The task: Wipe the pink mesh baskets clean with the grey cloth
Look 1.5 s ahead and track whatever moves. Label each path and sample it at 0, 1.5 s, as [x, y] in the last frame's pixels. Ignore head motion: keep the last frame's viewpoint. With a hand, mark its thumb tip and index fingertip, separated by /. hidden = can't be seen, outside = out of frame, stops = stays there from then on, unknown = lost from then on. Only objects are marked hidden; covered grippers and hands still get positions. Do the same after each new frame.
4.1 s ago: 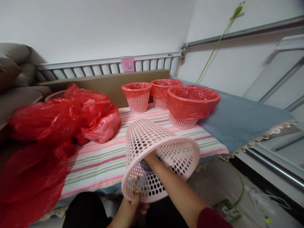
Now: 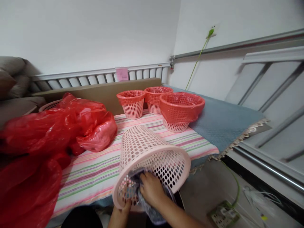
grey cloth: [148, 193] [148, 200]
right hand: [143, 185]/[140, 179] [145, 191]/[141, 187]

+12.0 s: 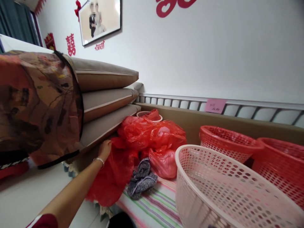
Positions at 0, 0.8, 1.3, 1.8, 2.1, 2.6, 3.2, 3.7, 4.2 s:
red plastic bag: [113, 172] [126, 170] [143, 212] outside outside outside outside [280, 50] [252, 172]
left hand: [114, 142]/[114, 142] [114, 119]/[118, 121] [120, 138]/[126, 141] outside/[95, 195] outside [65, 180]/[72, 172] [81, 174]/[80, 172] outside/[131, 10] [176, 112]/[174, 117]

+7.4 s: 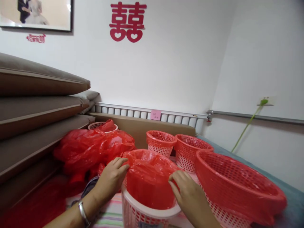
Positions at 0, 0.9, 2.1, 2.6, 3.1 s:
pink mesh basket: [151, 199] [151, 199] [151, 199] outside outside
red plastic bag: [150, 177] [149, 187] [156, 185] [144, 224] outside
left hand: [127, 168]/[131, 168] [111, 196]/[117, 196] [151, 213]/[156, 185] unknown
right hand: [170, 180]/[168, 182] [182, 222]/[176, 215] [191, 185]/[192, 178] outside/[191, 200] outside/[179, 225]

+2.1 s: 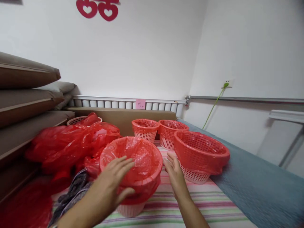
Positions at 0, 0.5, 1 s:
pink mesh basket: [132, 181] [123, 203] [110, 225]
red plastic bag: [133, 165] [122, 197] [110, 223]
right hand: [165, 159]/[167, 153] [160, 199]/[164, 170] outside/[153, 191]

